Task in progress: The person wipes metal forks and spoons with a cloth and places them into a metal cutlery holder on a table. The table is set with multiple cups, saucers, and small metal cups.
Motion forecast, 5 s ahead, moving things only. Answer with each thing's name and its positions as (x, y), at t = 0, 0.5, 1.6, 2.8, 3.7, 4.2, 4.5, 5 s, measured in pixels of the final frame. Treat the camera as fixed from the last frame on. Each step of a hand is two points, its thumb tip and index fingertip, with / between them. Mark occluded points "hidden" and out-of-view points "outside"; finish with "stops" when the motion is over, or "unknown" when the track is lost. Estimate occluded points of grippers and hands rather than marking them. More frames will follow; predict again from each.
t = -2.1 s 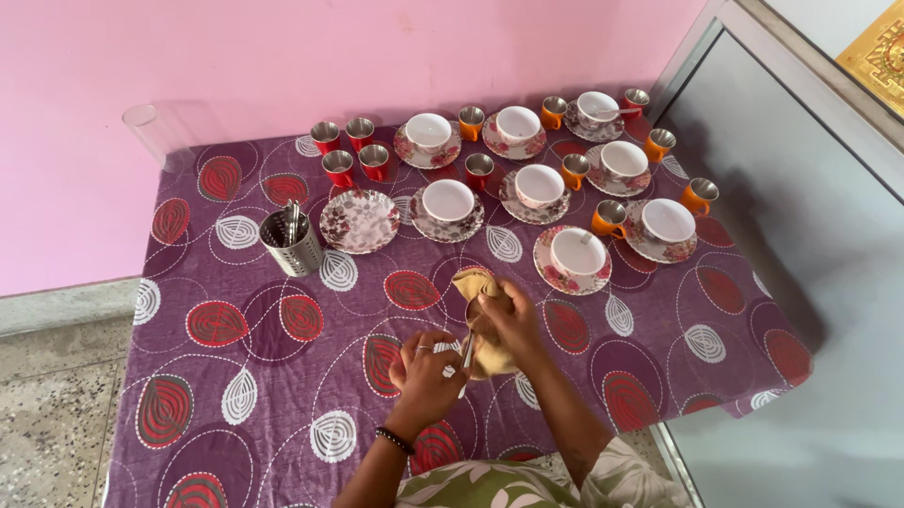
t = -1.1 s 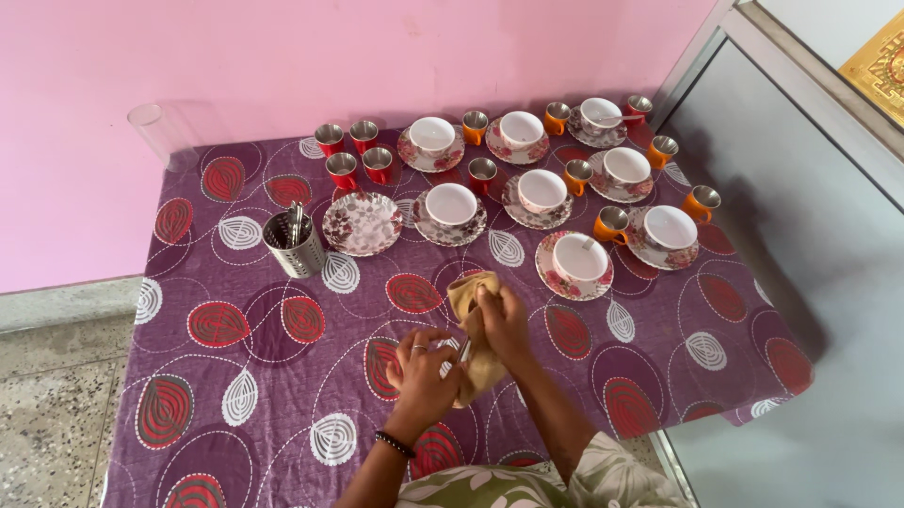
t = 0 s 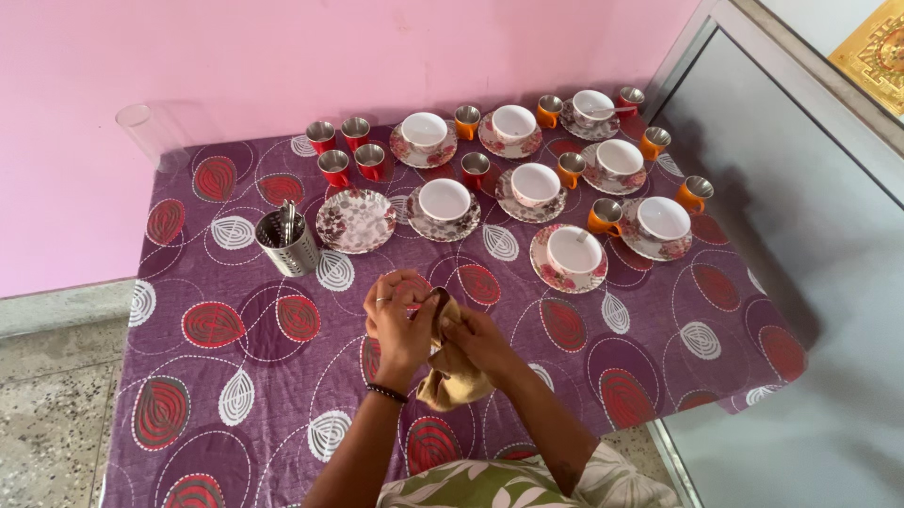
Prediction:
tan cloth: (452, 371) (455, 380) (512, 344) (437, 343) (442, 348) (479, 311) (473, 316) (478, 328)
steel spoon: (436, 317) (429, 315) (452, 309) (445, 279) (445, 278) (462, 326) (458, 324) (466, 330)
left hand: (434, 300)/(426, 300) (416, 295)/(412, 296) (418, 318)/(393, 296) (425, 330)/(423, 325) (425, 328)/(425, 325) (452, 358)/(446, 352) (447, 359)/(442, 355) (461, 363)/(457, 357)
right hand: (443, 324)/(433, 324) (443, 353)/(434, 354) (499, 306)/(500, 300) (432, 303)/(426, 299) (445, 298)/(436, 293) (487, 267)/(479, 270) (477, 287)/(472, 276) (488, 273)/(476, 274)

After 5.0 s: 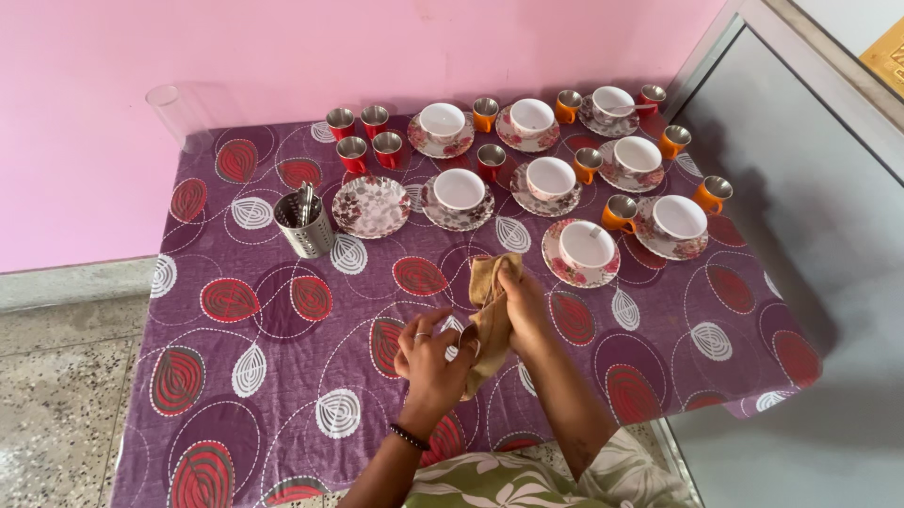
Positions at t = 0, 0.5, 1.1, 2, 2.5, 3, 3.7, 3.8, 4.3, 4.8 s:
tan cloth: (489, 316) (463, 352) (497, 372) (480, 307) (486, 301) (487, 294) (478, 328) (487, 311) (473, 341) (497, 360)
steel spoon: (477, 317) (474, 281) (442, 306) (467, 311) (478, 311) (482, 307) (471, 283) (479, 286) (462, 282) (446, 307)
left hand: (470, 350)/(466, 344) (457, 330)/(454, 319) (421, 285)/(408, 277) (457, 327)/(455, 332) (465, 342)/(464, 345) (470, 342)/(466, 352) (460, 320)/(461, 321) (467, 326)/(470, 325) (463, 333)/(456, 332) (429, 297)/(421, 293)
right hand: (502, 263)/(489, 263) (462, 312)/(457, 299) (465, 326)/(462, 316) (482, 277)/(485, 263) (495, 261)/(494, 275) (494, 265)/(492, 267) (480, 286)/(473, 272) (490, 275)/(482, 268) (467, 301)/(458, 302) (467, 336)/(464, 330)

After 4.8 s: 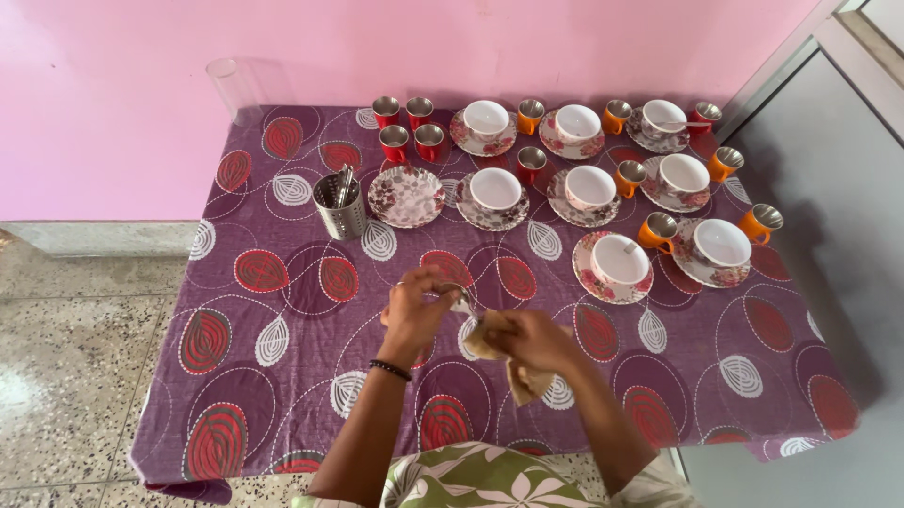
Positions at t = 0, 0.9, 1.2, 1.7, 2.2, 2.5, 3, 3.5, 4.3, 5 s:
tan cloth: (517, 367) (494, 338) (531, 311) (498, 337) (556, 304) (489, 340) (474, 355) (511, 314) stops
steel spoon: (472, 306) (502, 283) (518, 306) (505, 285) (523, 320) (510, 277) (470, 291) (487, 301) (507, 321) (501, 326)
left hand: (457, 295)/(449, 289) (476, 328)/(479, 315) (495, 336)/(494, 329) (482, 322)/(482, 313) (495, 354)/(493, 348) (487, 318)/(484, 316) (463, 280)/(456, 276) (455, 323)/(453, 321) (496, 357)/(491, 357) (490, 361)/(484, 362)
right hand: (490, 339)/(487, 332) (499, 299)/(496, 289) (539, 272)/(532, 268) (504, 299)/(501, 287) (582, 261)/(577, 259) (505, 303)/(495, 303) (476, 330)/(472, 329) (522, 281)/(518, 281) (526, 284)/(517, 281) (521, 274)/(514, 280)

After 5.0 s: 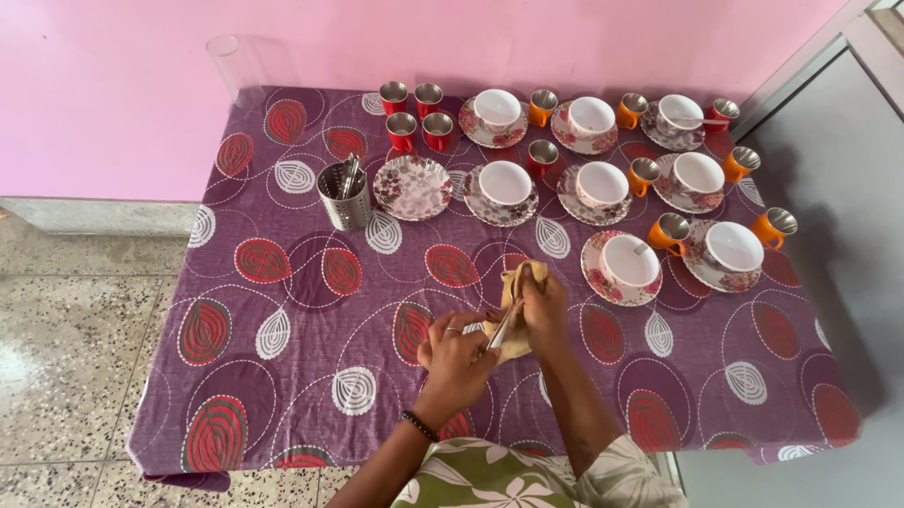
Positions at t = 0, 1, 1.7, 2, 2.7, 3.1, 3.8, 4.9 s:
tan cloth: (514, 313) (491, 333) (490, 378) (516, 365) (500, 341) (517, 336) (495, 345) (497, 371)
steel spoon: (506, 322) (490, 295) (456, 310) (489, 300) (501, 288) (508, 314) (497, 287) (481, 282)
left hand: (494, 356)/(487, 357) (465, 315)/(459, 317) (431, 276)/(414, 265) (447, 304)/(432, 281) (478, 331)/(470, 331) (492, 345)/(484, 346) (477, 326)/(471, 327) (470, 299)/(452, 285)
right hand: (527, 268)/(519, 275) (491, 301)/(484, 300) (476, 340)/(470, 336) (535, 287)/(526, 285) (504, 286)/(500, 278) (539, 269)/(527, 268) (503, 291)/(496, 287) (490, 317)/(484, 308)

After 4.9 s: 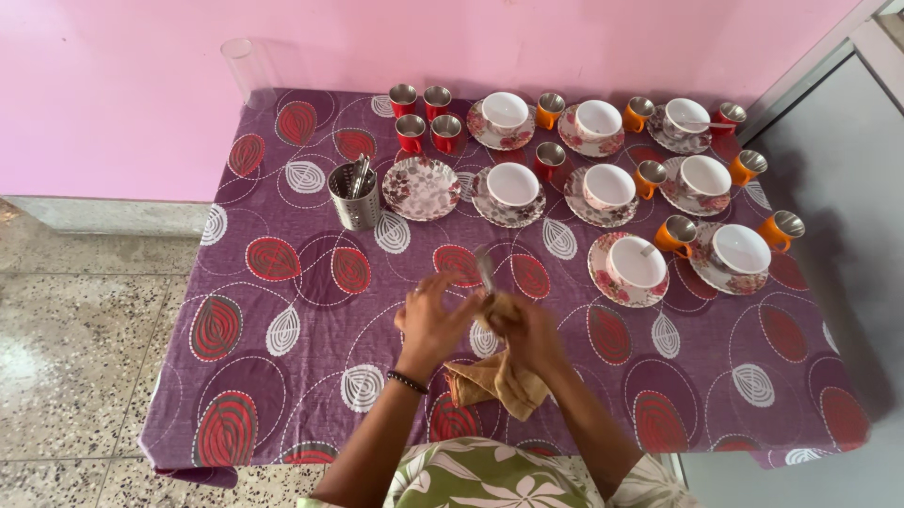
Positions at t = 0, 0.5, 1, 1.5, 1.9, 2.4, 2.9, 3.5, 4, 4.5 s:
tan cloth: (503, 371) (519, 340) (516, 321) (528, 325) (519, 341) (523, 331) (523, 338) (517, 293) (515, 298) (508, 313)
steel spoon: (487, 282) (502, 298) (506, 317) (518, 318) (497, 314) (488, 300) (474, 278) (505, 304) (505, 308) (498, 305)
left hand: (476, 299)/(459, 285) (479, 309)/(470, 311) (502, 343)/(498, 348) (506, 347)/(505, 348) (480, 337)/(474, 337) (474, 327)/(473, 332) (462, 310)/(461, 309) (495, 333)/(495, 326) (496, 340)/(495, 333) (497, 334)/(497, 326)
right hand: (495, 317)/(490, 308) (534, 273)/(533, 266) (511, 280)/(517, 265) (537, 269)/(523, 271) (518, 292)/(521, 270) (553, 275)/(554, 271) (475, 368)/(474, 350) (516, 264)/(534, 246) (512, 276)/(521, 261) (509, 291)/(512, 274)

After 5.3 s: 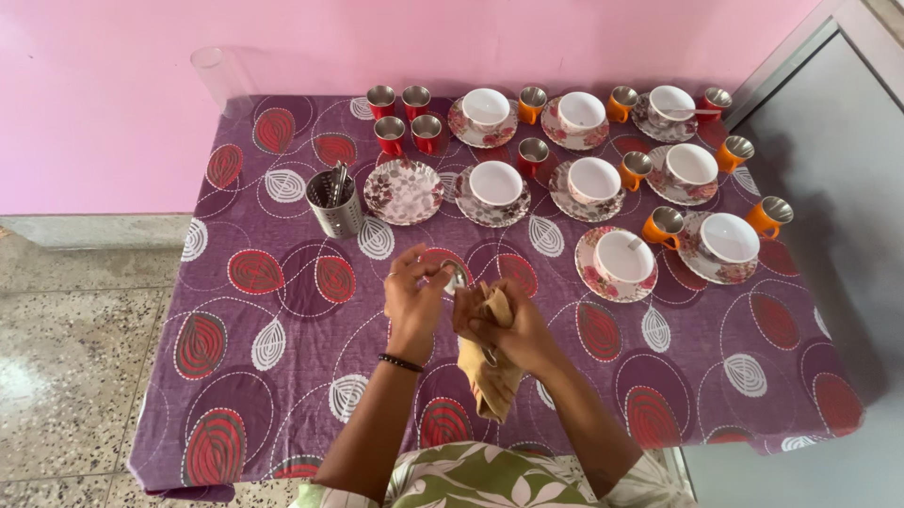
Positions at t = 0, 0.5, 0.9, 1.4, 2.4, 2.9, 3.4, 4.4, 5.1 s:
tan cloth: (487, 357) (511, 345) (514, 297) (511, 301) (494, 353) (494, 353) (494, 353) hidden hidden
steel spoon: (459, 288) (462, 287) (506, 297) (498, 299) (473, 290) (524, 278) (641, 209) (720, 154) (744, 111)
left hand: (447, 273)/(443, 273) (433, 272)/(420, 270) (490, 327)/(480, 326) (475, 329)/(466, 326) (446, 324)/(438, 323) (483, 287)/(473, 284) (586, 197)/(580, 196) (652, 161)/(650, 135) (647, 126)/(655, 100)
right hand: (472, 325)/(484, 299) (509, 305)/(517, 280) (525, 266)/(541, 254) (525, 263)/(534, 254) (510, 279)/(500, 267) (554, 277)/(562, 256) (681, 221)/(689, 208) (743, 160)/(742, 170) (755, 114)/(762, 122)

